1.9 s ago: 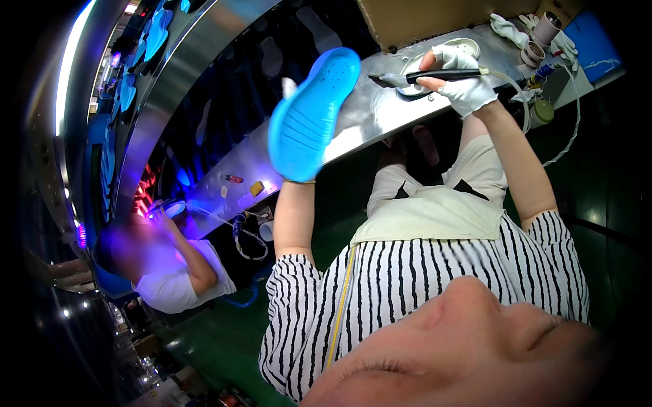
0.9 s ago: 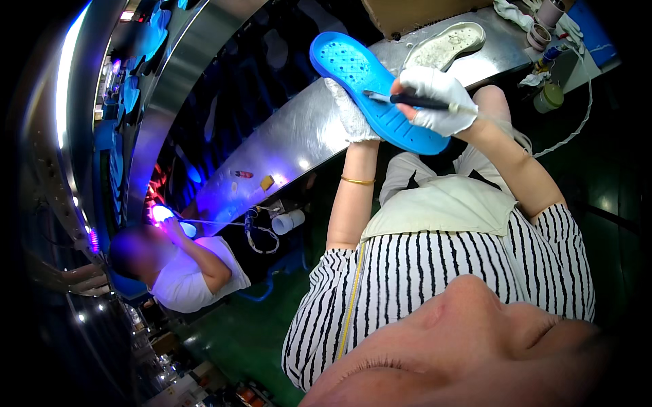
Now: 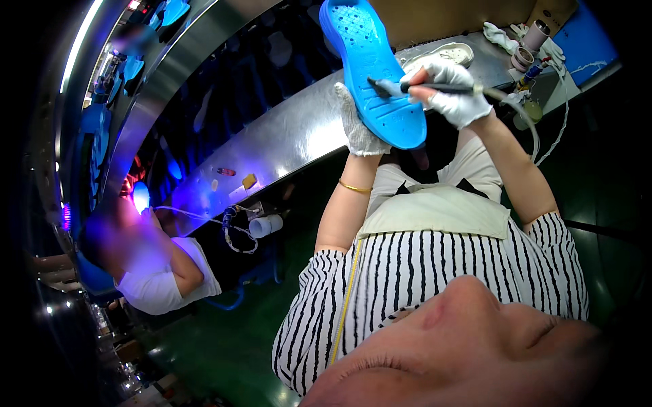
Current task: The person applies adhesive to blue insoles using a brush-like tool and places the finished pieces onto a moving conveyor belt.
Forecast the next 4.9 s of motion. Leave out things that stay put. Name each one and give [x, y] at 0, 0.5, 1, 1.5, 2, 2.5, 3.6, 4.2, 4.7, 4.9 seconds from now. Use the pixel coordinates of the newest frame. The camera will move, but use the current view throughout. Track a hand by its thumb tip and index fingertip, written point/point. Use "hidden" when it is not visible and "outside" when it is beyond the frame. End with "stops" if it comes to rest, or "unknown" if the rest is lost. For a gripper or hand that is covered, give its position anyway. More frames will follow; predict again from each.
blue shoe sole: [373, 67] [358, 47] [357, 43] [365, 47] [402, 59] [414, 69] [378, 57] [393, 61] [369, 35] outside
black glue brush with hose: [425, 88] [417, 117] [427, 91] [419, 97] [425, 89] [434, 88] [425, 75] [421, 33] [454, 83] [500, 52]
left hand: [329, 89]/[369, 62] [323, 72]/[356, 36] [308, 63]/[349, 25] [310, 52]/[363, 25] [363, 40]/[383, 51] [385, 45]/[394, 58] [340, 65]/[375, 51] [351, 62]/[392, 54] [322, 30]/[368, 22] outside
right hand: [411, 94]/[410, 85] [406, 117]/[406, 107] [416, 102]/[415, 96] [415, 107]/[417, 99] [417, 109]/[413, 99] [436, 103]/[432, 95] [403, 77]/[404, 76] [409, 34]/[408, 27] [454, 85]/[449, 78] [482, 59]/[487, 49]

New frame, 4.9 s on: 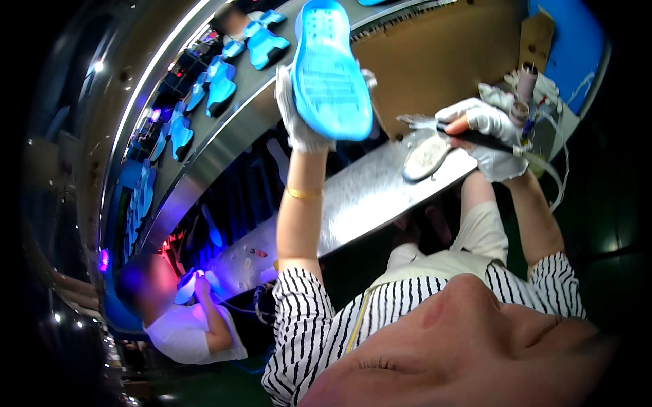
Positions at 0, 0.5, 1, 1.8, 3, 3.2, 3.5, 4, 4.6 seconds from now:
blue shoe sole: [329, 69] [259, 24] hidden hidden hidden hidden hidden hidden hidden
blue shoe sole: hidden [254, 52] [270, 95] [321, 221] [387, 211] [385, 216] [390, 209] [343, 181] [331, 165]
black glue brush with hose: [464, 133] [459, 142] [451, 151] [439, 155] [407, 194] [408, 220] [426, 217] [409, 200] [415, 189]
left hand: [281, 73]/[338, 54] [309, 32]/[281, 17] [288, 44]/[265, 34] [253, 158]/[286, 181] [343, 192]/[373, 172] [343, 197]/[378, 180] [363, 205]/[399, 190] [323, 195]/[361, 156] [302, 194]/[353, 140]
right hand: [450, 145]/[451, 135] [451, 150]/[453, 141] [440, 158]/[441, 150] [433, 159]/[435, 149] [395, 204]/[396, 195] [402, 223]/[402, 213] [416, 221]/[418, 214] [400, 211]/[399, 203] [412, 200]/[411, 194]

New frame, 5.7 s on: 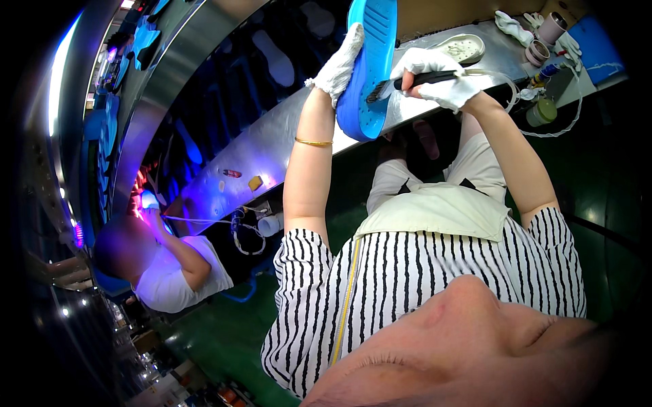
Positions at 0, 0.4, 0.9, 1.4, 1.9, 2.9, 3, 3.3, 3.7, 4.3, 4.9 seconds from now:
blue shoe sole: [371, 63] [300, 55] [405, 111] [388, 98] [364, 81] [351, 48] [350, 48] [350, 45] [365, 46] [422, 66] [404, 60]
black glue brush with hose: [416, 80] [440, 63] [427, 67] [424, 102] [416, 127] [426, 99] [423, 103] [421, 103] [421, 104] [426, 100] [443, 86]
left hand: [358, 28]/[372, 36] [264, 72]/[313, 39] [367, 87]/[401, 81] [346, 79]/[377, 63] [319, 69]/[353, 48] [310, 71]/[348, 29] [308, 71]/[347, 29] [302, 61]/[344, 21] [309, 47]/[368, 21] [386, 44]/[404, 53] [357, 44]/[394, 50]
right hand: [416, 98]/[413, 92] [427, 73]/[430, 64] [412, 71]/[418, 62] [407, 109]/[406, 95] [410, 132]/[407, 120] [408, 110]/[406, 102] [409, 109]/[407, 100] [410, 116]/[409, 109] [416, 115]/[416, 107] [418, 118]/[416, 113] [431, 100]/[430, 92]

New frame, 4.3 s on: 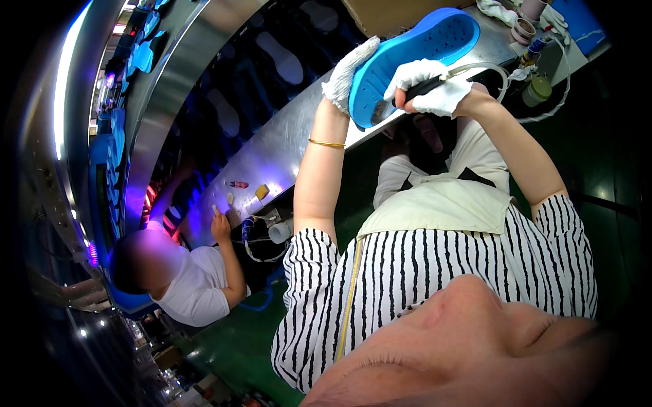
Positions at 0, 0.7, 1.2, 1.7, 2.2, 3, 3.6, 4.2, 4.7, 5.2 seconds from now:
blue shoe sole: [407, 58] [390, 55] [369, 55] [379, 61] [362, 61] hidden hidden hidden hidden hidden
blue shoe sole: hidden hidden hidden hidden hidden hidden outside [368, 133] [386, 111] [373, 116]
black glue brush with hose: [415, 91] [429, 75] [403, 80] [412, 60] [418, 62] [468, 50] [452, 55] [420, 73] [396, 68] [399, 124]
left hand: [369, 41]/[389, 48] [342, 45]/[379, 47] [329, 69]/[364, 49] [338, 71]/[374, 54] [321, 72]/[362, 53] outside [169, 14]/[148, 19] [296, 96]/[344, 68] [317, 92]/[358, 61] [307, 95]/[356, 68]
right hand: [409, 110]/[406, 105] [420, 90]/[417, 82] [388, 88]/[393, 83] [391, 57]/[397, 56] [409, 71]/[407, 59] [454, 59]/[458, 49] [436, 59]/[438, 45] [406, 79]/[408, 62] [375, 81]/[378, 66] [389, 128]/[389, 117]

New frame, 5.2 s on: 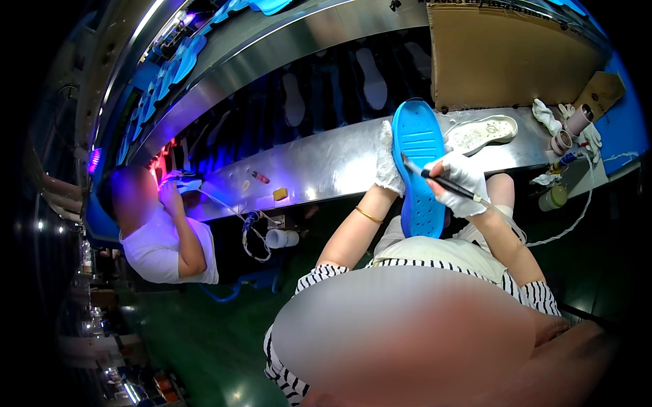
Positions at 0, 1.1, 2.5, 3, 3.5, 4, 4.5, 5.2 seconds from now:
blue shoe sole: [421, 169] [382, 108] [426, 120] [405, 103] [422, 164] [433, 159] [416, 145] [423, 121]
black glue brush with hose: [443, 182] [457, 168] [460, 167] [477, 146] [474, 137] [454, 164] [455, 170] [456, 161]
left hand: [378, 126]/[423, 124] [343, 121]/[401, 79] [428, 89]/[434, 102] [384, 83]/[410, 89] [399, 137]/[428, 137] [404, 130]/[427, 125] [377, 119]/[411, 112] [385, 127]/[422, 113]
right hand: [433, 182]/[438, 173] [444, 174]/[443, 168] [455, 174]/[452, 170] [468, 158]/[469, 152] [458, 136]/[464, 129] [444, 159]/[445, 141] [441, 180]/[440, 166] [446, 165]/[449, 157]

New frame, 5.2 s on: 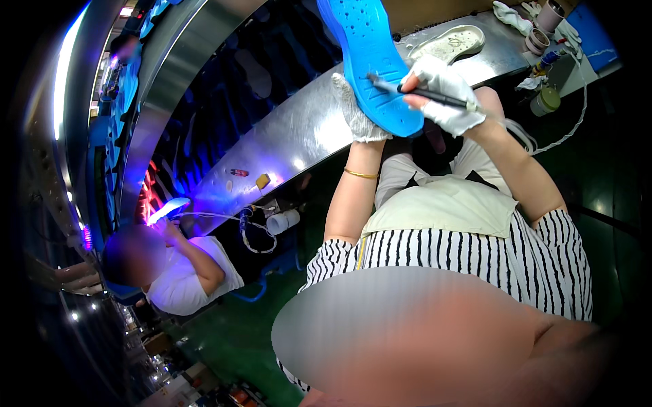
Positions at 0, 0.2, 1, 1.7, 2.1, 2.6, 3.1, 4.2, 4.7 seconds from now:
blue shoe sole: [371, 59] [356, 51] [343, 44] [392, 48] [407, 60] [370, 42] [365, 47] [362, 58] [340, 32]
black glue brush with hose: [420, 93] [429, 89] [416, 96] [414, 92] [435, 75] [421, 101] [422, 71] [419, 72] [456, 67]
left hand: [329, 81]/[367, 50] [317, 78]/[355, 38] [293, 64]/[337, 23] [349, 32]/[376, 41] [374, 33]/[388, 46] [325, 50]/[367, 32] [327, 63]/[367, 37] [325, 71]/[361, 50] [291, 43]/[343, 20]
right hand: [410, 101]/[410, 91] [410, 100]/[410, 94] [407, 110]/[405, 103] [413, 108]/[406, 102] [433, 96]/[427, 90] [404, 109]/[406, 105] [398, 80]/[401, 79] [407, 75]/[407, 64] [446, 73]/[445, 64]

